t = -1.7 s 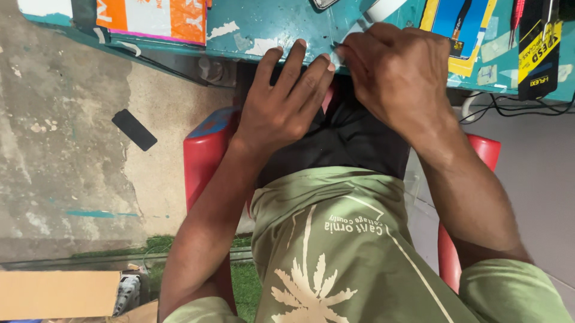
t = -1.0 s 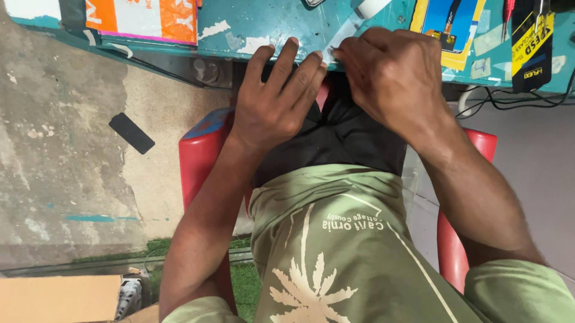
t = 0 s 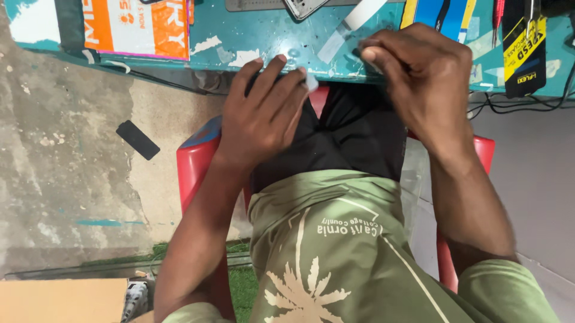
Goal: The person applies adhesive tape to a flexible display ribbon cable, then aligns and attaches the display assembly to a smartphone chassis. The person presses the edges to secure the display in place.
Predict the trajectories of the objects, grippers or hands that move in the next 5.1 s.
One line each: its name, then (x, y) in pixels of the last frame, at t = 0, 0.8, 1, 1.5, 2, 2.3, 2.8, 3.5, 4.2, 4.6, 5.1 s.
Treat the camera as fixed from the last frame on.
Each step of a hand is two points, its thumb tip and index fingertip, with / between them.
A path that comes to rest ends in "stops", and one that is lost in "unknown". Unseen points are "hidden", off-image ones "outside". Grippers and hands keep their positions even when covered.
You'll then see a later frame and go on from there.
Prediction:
white tape roll: (366, 11) (366, 11) (366, 11) (366, 11) (366, 11) (360, 34) (364, 29) (369, 20) (370, 17) stops
small scrap of tape: (311, 83) (282, 111) (276, 117) (189, 128) hidden hidden hidden hidden hidden hidden hidden
flat metal blade tool with black and blue sleeve: (358, 51) (344, 43) (357, 53) (401, 67) (373, 76) (361, 74) (349, 65) hidden hidden hidden hidden
left hand: (302, 97)/(302, 85) (290, 145)/(288, 142) (278, 146)/(285, 133) (180, 157)/(183, 118) (265, 127)/(271, 77) (336, 56)/outside (346, 37)/(372, 20) (345, 28)/(375, 7) (347, 21)/outside (355, 25)/outside (351, 22)/outside
right hand: (367, 52)/(367, 46) (355, 38)/(364, 31) (362, 46)/(374, 39) (405, 82)/(411, 64) (380, 70)/(394, 64) (362, 66)/(374, 58) (353, 58)/(362, 52) (346, 51)/(352, 44) (356, 51)/(351, 43) (354, 52)/(352, 45) (350, 47)/(348, 40)

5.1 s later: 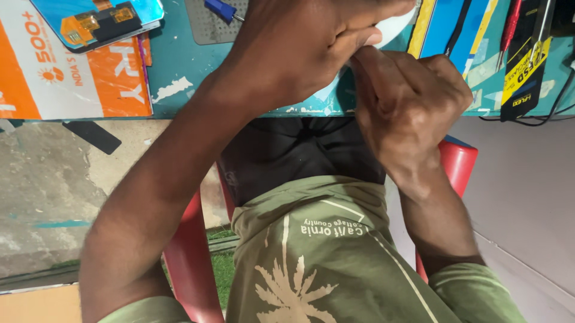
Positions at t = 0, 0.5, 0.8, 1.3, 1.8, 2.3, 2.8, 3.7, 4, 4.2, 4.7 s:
white tape roll: (394, 25) (399, 22) (398, 24) (402, 29) (372, 34) (363, 37) outside hidden hidden hidden outside
strip of translucent white tape: (340, 81) (340, 81) (340, 81) (340, 81) (347, 59) (337, 55) (340, 57) (328, 57) (335, 77) stops
flat metal blade tool with black and blue sleeve: hidden hidden (356, 70) (365, 69) (379, 72) (393, 74) stops
left hand: (370, 32)/outside (377, 30)/(393, 4) (376, 35)/(400, 1) (366, 40)/(404, 7) (328, 81)/(334, 67) (331, 123)/(311, 79) (321, 111)/(311, 81) (318, 113)/(309, 75) (313, 100)/(322, 68) (311, 79)/(321, 55) (317, 69)/(319, 63)
right hand: (365, 63)/(365, 58) (367, 61)/(364, 58) (372, 79)/(375, 78) (378, 76)/(387, 69) (391, 60)/(413, 1) (389, 45)/(375, 21) (411, 8)/outside (359, 33)/(371, 20) unknown

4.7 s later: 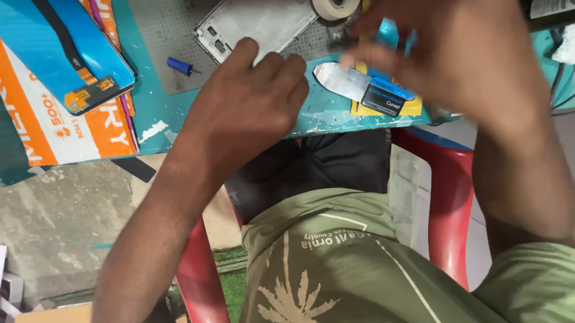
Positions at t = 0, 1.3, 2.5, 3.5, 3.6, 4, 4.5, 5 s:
strip of translucent white tape: (291, 102) (291, 102) (291, 102) (289, 138) (284, 158) (336, 208) (375, 221) (385, 218)
left hand: (283, 96)/(284, 91) (238, 117)/(252, 98) (192, 223)/(170, 210) (210, 241)/(202, 243) (228, 244)/(219, 244) (292, 212)/(311, 195) (353, 224)/(363, 184) (365, 222)/(363, 182)

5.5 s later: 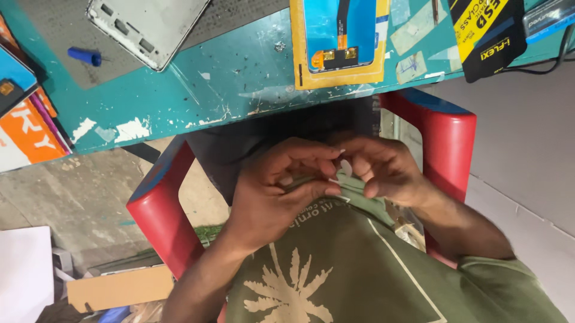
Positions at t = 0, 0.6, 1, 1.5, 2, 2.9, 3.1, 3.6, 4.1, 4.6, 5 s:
strip of translucent white tape: (342, 172) (353, 152) (341, 150) (335, 153) (337, 156) (262, 159) (258, 142) (251, 145) (285, 167) (335, 135) (339, 126)
left hand: (331, 190)/(331, 155) (328, 159)/(324, 131) (249, 146)/(260, 132) (231, 123)/(216, 114) (227, 120)/(213, 117) (231, 137)/(227, 117) (231, 132)/(227, 112) (224, 133)/(215, 108) (260, 156)/(263, 133) (311, 142)/(314, 133) (314, 125)/(318, 120)
right hand: (367, 188)/(340, 148) (363, 160)/(368, 152) (361, 150)/(368, 142) (354, 152)/(359, 146) (354, 155)/(360, 150) (291, 168)/(274, 156) (289, 159)/(270, 144) (278, 154)/(267, 146) (303, 164)/(310, 155) (350, 141)/(350, 132) (360, 136)/(354, 130)

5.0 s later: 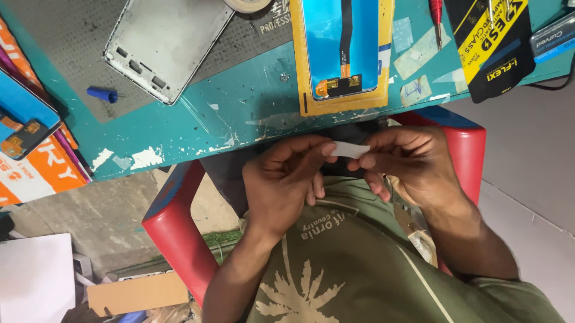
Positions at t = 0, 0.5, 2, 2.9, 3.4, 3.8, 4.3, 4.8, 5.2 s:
strip of translucent white tape: (349, 150) (355, 127) (324, 145) (334, 161) (310, 162) (330, 197) (349, 200) (344, 158) (349, 141)
blue-backed phone display with ribbon cable: (341, 43) (341, 43) (341, 43) (335, 52) (336, 59) (342, 77) stops
yellow padded envelope: (342, 54) (342, 54) (342, 54) (336, 63) (335, 62) (340, 83) stops
left hand: (323, 152)/(327, 145) (327, 146)/(334, 139) (321, 165)/(317, 164) (328, 178)/(323, 172) (306, 179)/(306, 173) (323, 212)/(323, 204) (336, 205)/(337, 202) (329, 176)/(325, 168) (334, 161)/(329, 154)
right hand: (370, 158)/(364, 152) (377, 131)/(369, 129) (362, 135)/(390, 91) (359, 133)/(378, 103) (361, 126)/(382, 107) (360, 179)/(373, 135) (368, 202)/(361, 189) (370, 154)/(363, 150) (375, 136)/(369, 137)

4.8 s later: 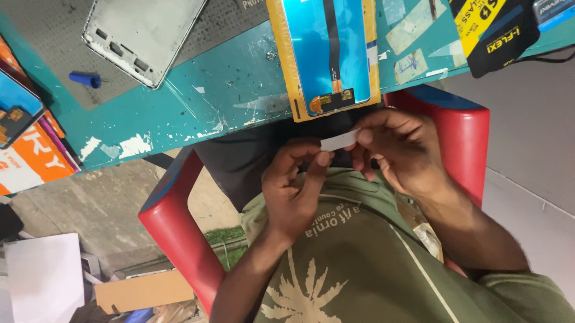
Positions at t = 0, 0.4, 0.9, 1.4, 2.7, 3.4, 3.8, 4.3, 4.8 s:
strip of translucent white tape: (340, 141) (344, 123) (344, 117) (343, 116) (336, 116) (344, 117) stops
left hand: (325, 159)/(320, 152) (330, 144)/(325, 137) (329, 138)/(326, 129) (329, 136)/(327, 130) (322, 133)/(326, 122) (323, 144)/(332, 131) (323, 135)/(326, 125) (318, 131)/(324, 124) (319, 130)/(327, 127)
right hand: (367, 136)/(359, 132) (371, 116)/(364, 118) (373, 109)/(366, 115) (375, 108)/(367, 114) (373, 109)/(358, 114) (372, 111)/(363, 116) (370, 111)/(361, 116) (367, 114)/(361, 119) (368, 113)/(364, 121)

